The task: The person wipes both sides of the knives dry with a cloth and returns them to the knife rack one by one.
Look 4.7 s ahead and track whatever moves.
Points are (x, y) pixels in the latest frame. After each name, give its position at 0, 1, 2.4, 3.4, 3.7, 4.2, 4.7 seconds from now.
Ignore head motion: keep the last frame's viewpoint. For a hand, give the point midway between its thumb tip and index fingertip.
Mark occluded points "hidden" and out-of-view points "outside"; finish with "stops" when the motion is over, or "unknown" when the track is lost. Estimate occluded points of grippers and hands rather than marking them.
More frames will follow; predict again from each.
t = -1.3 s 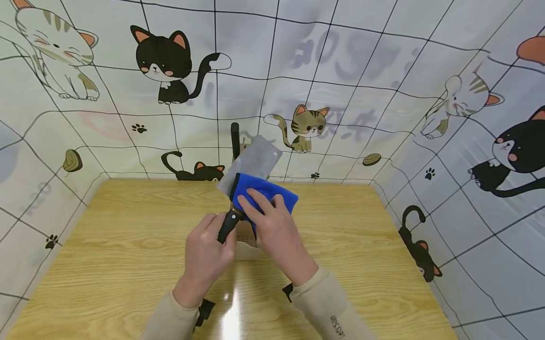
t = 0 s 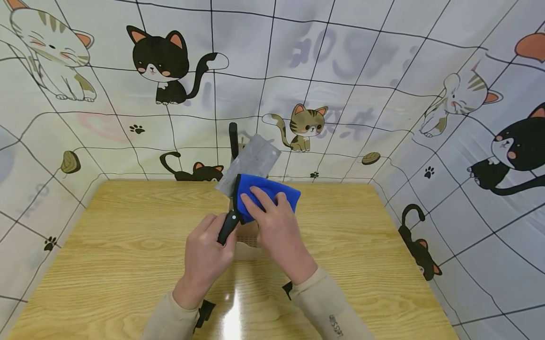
steel cleaver with black handle: (243, 177) (243, 185) (241, 185) (250, 189) (250, 189) (249, 189) (245, 189)
blue cloth with black trim: (267, 197) (280, 180) (280, 180) (267, 187) (262, 187) (266, 187) (279, 188)
right hand: (254, 205) (270, 186) (269, 187) (250, 196) (245, 195) (256, 198) (270, 197)

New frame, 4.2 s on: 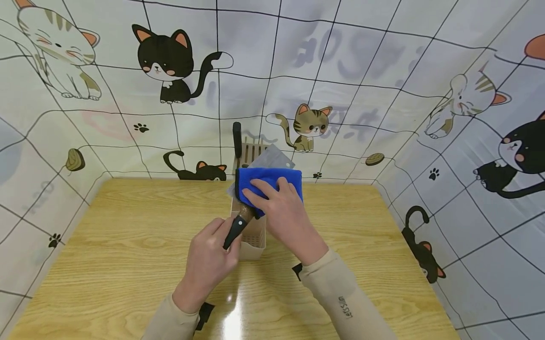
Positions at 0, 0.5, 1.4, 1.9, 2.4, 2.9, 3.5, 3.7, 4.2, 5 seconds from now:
blue cloth with black trim: (270, 187) (282, 188) (300, 174) (293, 174) (279, 183) (273, 177) (286, 165) (291, 163) (281, 171) (263, 183)
right hand: (259, 198) (274, 197) (293, 177) (285, 179) (269, 189) (264, 182) (280, 169) (283, 166) (272, 176) (252, 194)

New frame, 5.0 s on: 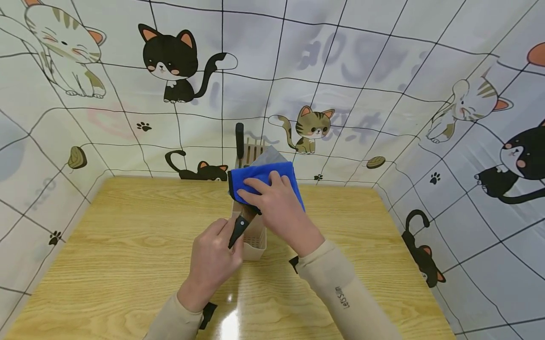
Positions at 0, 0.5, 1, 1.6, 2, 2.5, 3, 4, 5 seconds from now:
steel cleaver with black handle: (254, 190) (255, 190) (250, 190) (248, 188) (246, 185) (244, 183) (244, 179) (244, 179) (247, 182)
blue cloth with black trim: (265, 184) (269, 184) (283, 177) (288, 179) (282, 186) (275, 195) (267, 205) (274, 200) (292, 172)
right hand: (254, 195) (255, 191) (272, 184) (278, 184) (272, 192) (262, 203) (252, 216) (262, 206) (285, 176)

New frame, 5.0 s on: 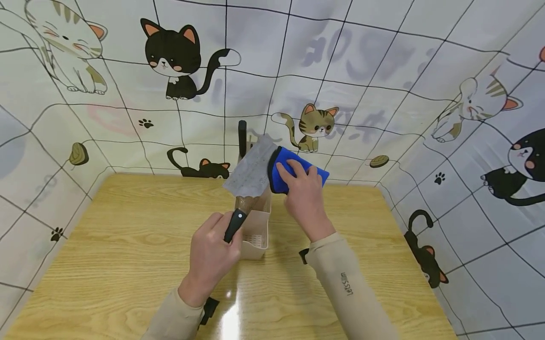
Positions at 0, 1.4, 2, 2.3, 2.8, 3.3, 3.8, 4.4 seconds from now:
steel cleaver with black handle: (250, 181) (241, 178) (243, 178) (246, 181) (248, 182) (252, 184) (255, 187) (258, 192)
blue cloth with black trim: (295, 171) (269, 193) (269, 199) (277, 193) (286, 184) (296, 177) (304, 174) (308, 171)
left hand: (241, 221) (240, 218) (241, 218) (243, 222) (244, 223) (244, 224) (244, 225) (244, 234)
right hand: (288, 175) (261, 201) (259, 208) (269, 201) (278, 191) (288, 182) (296, 176) (298, 166)

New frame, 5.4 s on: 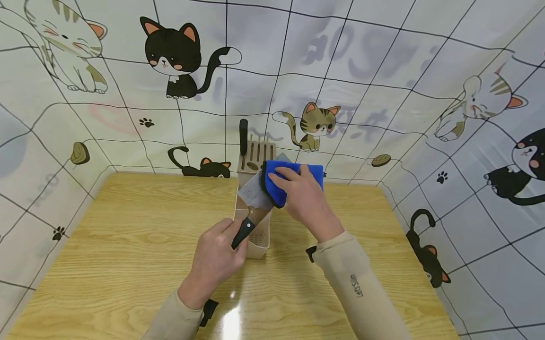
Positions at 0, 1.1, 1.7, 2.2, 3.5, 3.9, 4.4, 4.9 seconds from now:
steel cleaver with black handle: (258, 194) (261, 196) (258, 193) (257, 188) (259, 185) (260, 185) (267, 190) (272, 188)
blue cloth with black trim: (291, 180) (275, 189) (294, 177) (301, 176) (270, 190) (269, 192) (282, 181) (292, 168)
left hand: (245, 234) (246, 235) (245, 233) (246, 226) (251, 223) (251, 221) (258, 225) (260, 229)
right hand: (280, 184) (266, 194) (287, 178) (296, 173) (260, 195) (261, 199) (276, 183) (288, 169)

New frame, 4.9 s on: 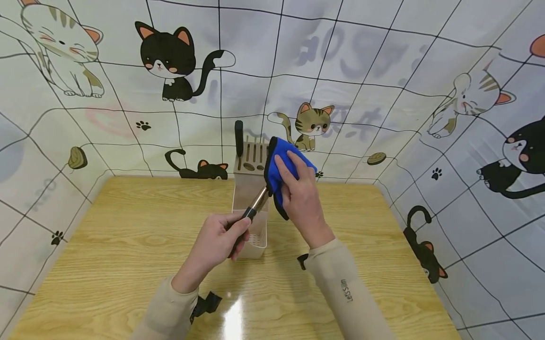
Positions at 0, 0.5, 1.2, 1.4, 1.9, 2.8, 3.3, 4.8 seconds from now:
steel cleaver with black handle: (267, 187) (270, 188) (259, 186) (257, 184) (258, 182) (259, 185) (260, 184) (253, 153)
blue cloth with black trim: (287, 167) (290, 165) (273, 180) (273, 183) (274, 185) (280, 179) (296, 176) (299, 222)
left hand: (256, 228) (257, 230) (253, 222) (252, 220) (253, 218) (251, 221) (250, 218) (245, 171)
right hand: (283, 168) (294, 161) (276, 176) (272, 182) (269, 188) (279, 180) (297, 175) (299, 209)

